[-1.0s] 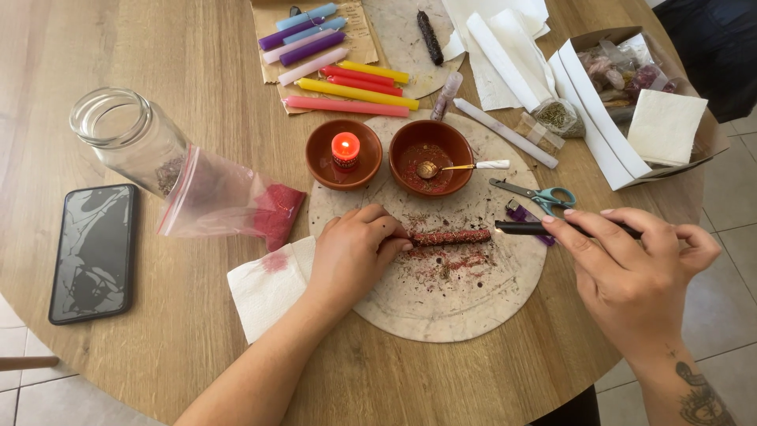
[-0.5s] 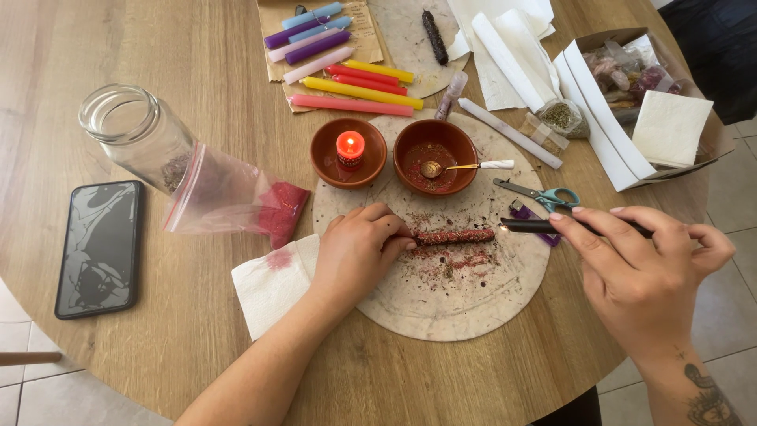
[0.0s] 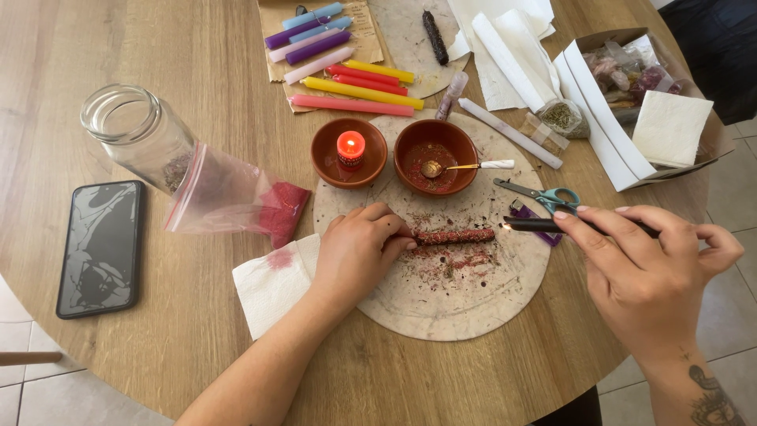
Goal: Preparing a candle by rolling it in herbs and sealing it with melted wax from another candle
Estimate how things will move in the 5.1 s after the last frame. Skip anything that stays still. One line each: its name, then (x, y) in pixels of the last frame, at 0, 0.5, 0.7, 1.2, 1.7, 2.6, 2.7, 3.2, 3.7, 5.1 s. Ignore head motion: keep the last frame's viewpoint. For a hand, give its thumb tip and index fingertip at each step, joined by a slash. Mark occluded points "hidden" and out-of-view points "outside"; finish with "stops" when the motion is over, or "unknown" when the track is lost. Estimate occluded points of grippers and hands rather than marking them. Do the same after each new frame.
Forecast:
lit black taper candle: (578, 226) (588, 226) (588, 227) (588, 226) (586, 225) (585, 224) (585, 223) (589, 224) (590, 223) (596, 220)
right hand: (602, 219)/(563, 214) (600, 218)/(567, 217) (601, 216)/(568, 217) (596, 219)/(568, 215) (602, 219)/(566, 213) (601, 215)/(565, 210) (603, 216)/(565, 211) (611, 219)/(569, 212) (616, 223)/(572, 212) (619, 219)/(577, 210)

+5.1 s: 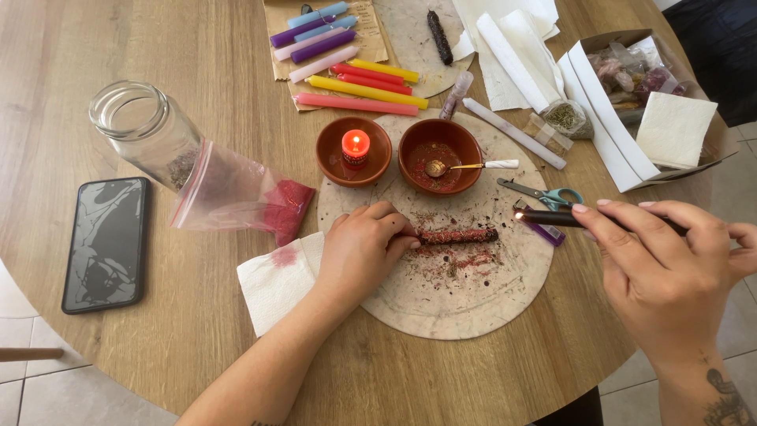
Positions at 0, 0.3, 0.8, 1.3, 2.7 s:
right hand: (623, 219)/(581, 210) (624, 217)/(584, 209) (616, 215)/(579, 210) (612, 218)/(575, 212) (603, 215)/(567, 206)

